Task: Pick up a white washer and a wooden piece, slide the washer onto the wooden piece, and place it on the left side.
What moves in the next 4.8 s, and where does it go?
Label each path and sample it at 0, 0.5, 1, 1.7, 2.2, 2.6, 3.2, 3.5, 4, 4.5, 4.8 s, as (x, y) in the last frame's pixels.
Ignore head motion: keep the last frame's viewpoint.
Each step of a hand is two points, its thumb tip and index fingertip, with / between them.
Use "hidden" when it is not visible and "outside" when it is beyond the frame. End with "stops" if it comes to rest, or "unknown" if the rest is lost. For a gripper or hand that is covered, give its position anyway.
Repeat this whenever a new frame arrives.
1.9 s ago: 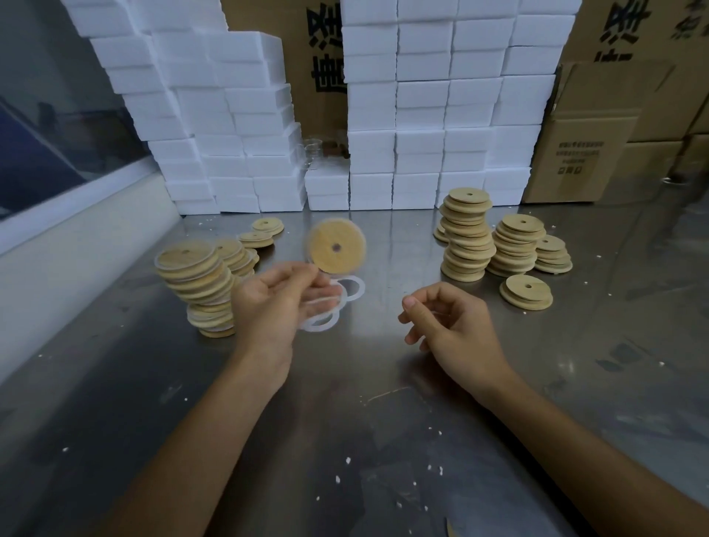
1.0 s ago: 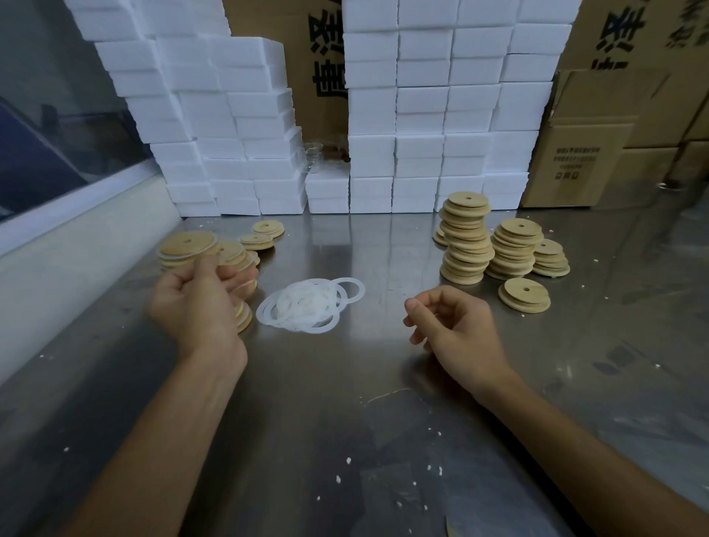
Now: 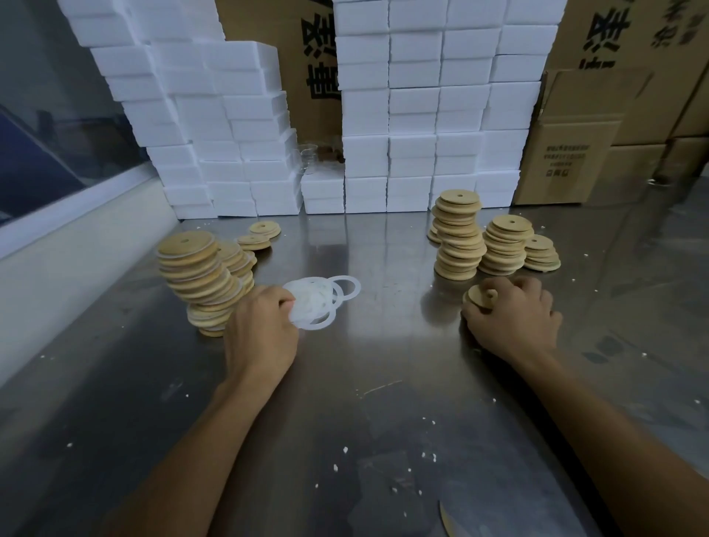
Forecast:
round wooden disc: (483, 296) (461, 299) (393, 314) (376, 324) (381, 337) (374, 321) (376, 322) (376, 322) (381, 322) (380, 319) (371, 315)
white ring washer: (290, 304) (373, 315) (394, 325) (379, 331) (380, 338) (377, 326) (377, 328) (376, 332) (380, 332) (379, 322) (376, 325)
left hand: (279, 302)/(289, 303) (348, 304)/(359, 304) (373, 314)/(377, 320) (356, 306)/(364, 312) (358, 316)/(364, 323) (356, 308)/(363, 314) (357, 312)/(357, 313) (358, 317)/(360, 316) (361, 318)/(364, 315) (355, 322)/(351, 318) (375, 315)/(371, 302)
right hand: (467, 301)/(483, 286) (434, 299)/(457, 282) (404, 285)/(384, 301) (386, 305)/(386, 310) (388, 316)/(387, 312) (387, 313)/(387, 308) (387, 315)/(392, 312) (389, 317)/(393, 317) (397, 312)/(399, 312) (402, 312)/(401, 312) (395, 314)/(390, 309)

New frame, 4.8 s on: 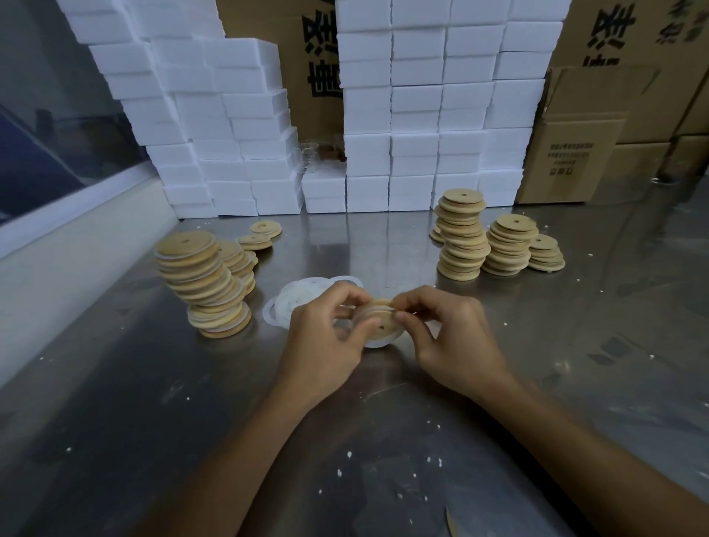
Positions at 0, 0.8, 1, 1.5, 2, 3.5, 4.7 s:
white ring washer: (379, 327) (379, 329) (379, 325) (380, 318) (381, 321) (381, 316) (380, 310)
left hand: (378, 316)/(374, 304) (366, 321)/(361, 318) (365, 318)/(358, 317) (360, 313)/(352, 315) (360, 316)/(354, 317) (358, 312)/(355, 313) (360, 309)/(362, 309)
right hand: (399, 315)/(393, 310) (401, 315)/(405, 319) (400, 315)/(402, 318) (400, 308)/(403, 315) (404, 315)/(407, 321) (406, 310)/(406, 316) (395, 303)/(399, 302)

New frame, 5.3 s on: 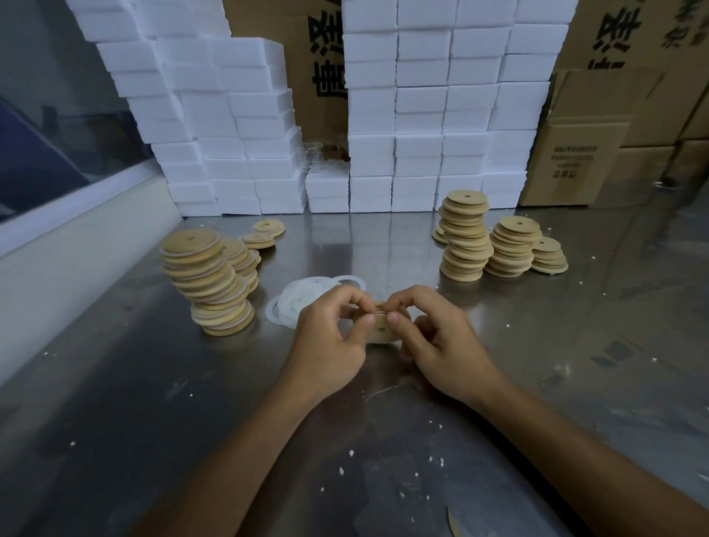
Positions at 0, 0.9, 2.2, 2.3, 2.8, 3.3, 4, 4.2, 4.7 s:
round wooden disc: (381, 323) (393, 307) (180, 229) stops
white ring washer: (381, 320) (390, 307) (180, 232) stops
round wooden disc: (466, 199) (466, 199) (466, 199) (466, 199) (466, 199) (457, 193) (411, 281) (402, 296) (396, 281)
white ring washer: hidden hidden hidden hidden hidden (320, 313) (323, 314) (324, 308) (335, 304)
left hand: (375, 314)/(376, 314) (364, 320)/(364, 326) (218, 243)/(219, 260) (276, 266)/(273, 278) (323, 323)/(315, 316) (330, 326)/(322, 329) (326, 319)/(320, 328) (327, 305)/(324, 310) (344, 292)/(348, 296)
right hand: (391, 314)/(387, 312) (415, 291)/(414, 297) (403, 304)/(404, 311) (403, 303)/(404, 311) (433, 263)/(432, 263) (444, 221)/(451, 190) (394, 288)/(396, 276) (400, 292)/(396, 285) (391, 274)/(383, 272)

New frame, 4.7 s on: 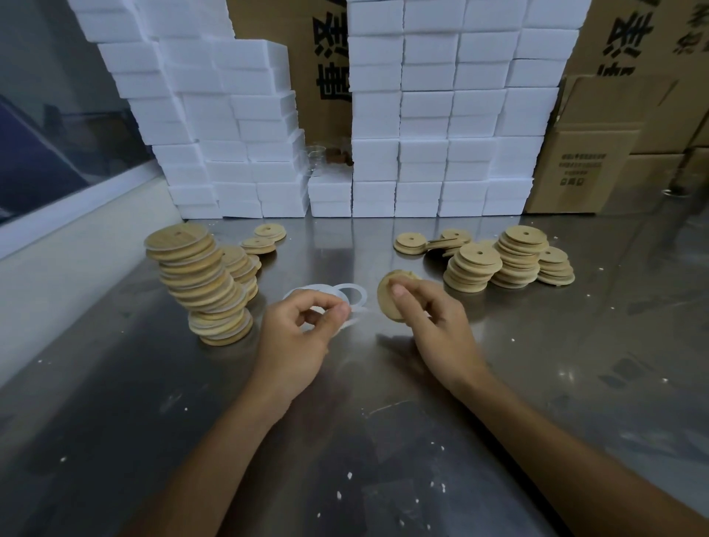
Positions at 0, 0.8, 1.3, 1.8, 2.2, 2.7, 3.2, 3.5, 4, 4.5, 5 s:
round wooden disc: (399, 296) (362, 331) (363, 333) (359, 334) (361, 334) (354, 333) (355, 330) (359, 328) (362, 321) (355, 322) (353, 323)
white ring washer: (336, 318) (362, 332) (362, 335) (359, 337) (360, 338) (353, 338) (354, 336) (358, 333) (362, 324) (354, 325) (353, 324)
left hand: (345, 305)/(348, 310) (345, 312)/(343, 319) (341, 322)/(341, 326) (337, 321)/(340, 325) (338, 324)/(337, 329) (346, 324)/(348, 322) (340, 324)/(338, 323) (341, 322)/(334, 328) (341, 317)/(337, 319) (346, 313)/(347, 314) (341, 308)/(335, 308)
right hand: (394, 288)/(385, 285) (374, 310)/(373, 314) (378, 316)/(380, 324) (375, 319)/(377, 324) (377, 320)/(383, 325) (371, 326)/(369, 324) (375, 329)/(379, 332) (382, 326)/(385, 327) (387, 321)/(390, 326) (378, 313)/(380, 318) (376, 314)/(377, 317)

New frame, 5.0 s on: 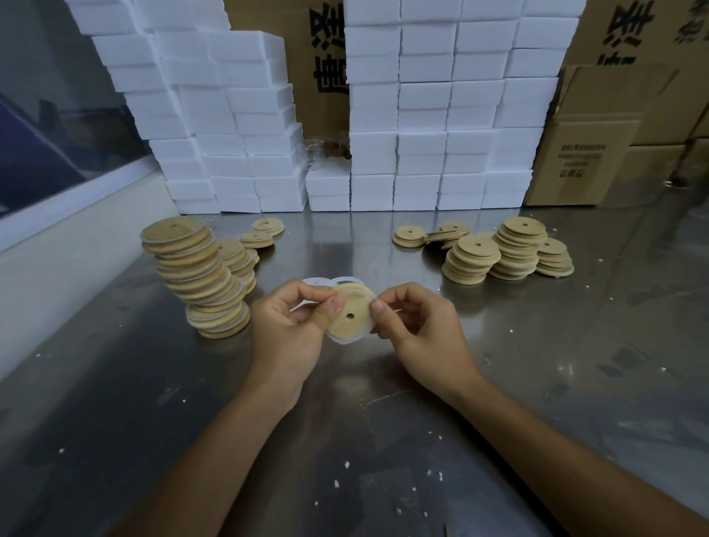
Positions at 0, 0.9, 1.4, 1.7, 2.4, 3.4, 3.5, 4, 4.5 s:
round wooden disc: (350, 313) (349, 314) (357, 321) (356, 325) (355, 321) (369, 326) (366, 324) (257, 218) (174, 213)
white ring washer: (350, 316) (350, 315) (357, 318) (356, 323) (355, 321) (366, 326) (363, 325) (257, 221) (174, 216)
left hand: (339, 300)/(332, 300) (337, 298)/(337, 302) (351, 311)/(356, 297) (357, 315)/(358, 304) (348, 308)/(348, 299) (346, 328)/(342, 339) (336, 325)/(337, 335) (232, 251)/(244, 257) (166, 229)/(174, 242)
right hand: (373, 305)/(375, 308) (376, 320)/(378, 323) (375, 311)/(375, 311) (371, 310)/(375, 314) (376, 311)/(379, 313) (372, 309)/(376, 308) (374, 308)/(379, 307) (377, 312)/(380, 319) (372, 316)/(375, 322)

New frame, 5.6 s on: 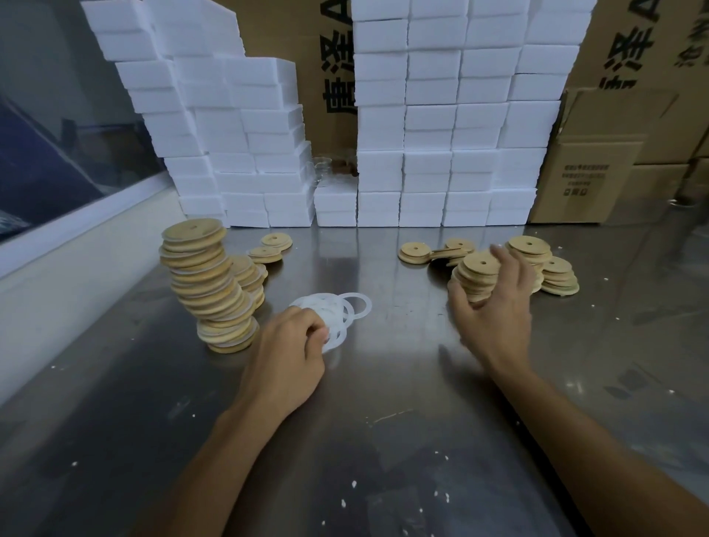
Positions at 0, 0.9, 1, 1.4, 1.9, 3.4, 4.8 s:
round wooden disc: (481, 265) (457, 288) (433, 306) (387, 340) (378, 351) (364, 341) (365, 342)
white ring washer: (321, 335) (354, 337) (360, 340) (378, 340) (374, 343) (364, 332) (364, 331)
left hand: (317, 328)/(319, 338) (333, 323)/(345, 322) (337, 324)/(346, 322) (356, 325)/(357, 327) (355, 328)/(352, 335) (352, 322)/(362, 312) (355, 317)/(352, 322)
right hand: (455, 283)/(490, 247) (453, 302)/(448, 274) (436, 305)/(428, 283) (394, 321)/(378, 321) (383, 315)/(378, 321) (385, 315)/(382, 321) (378, 317)/(376, 323)

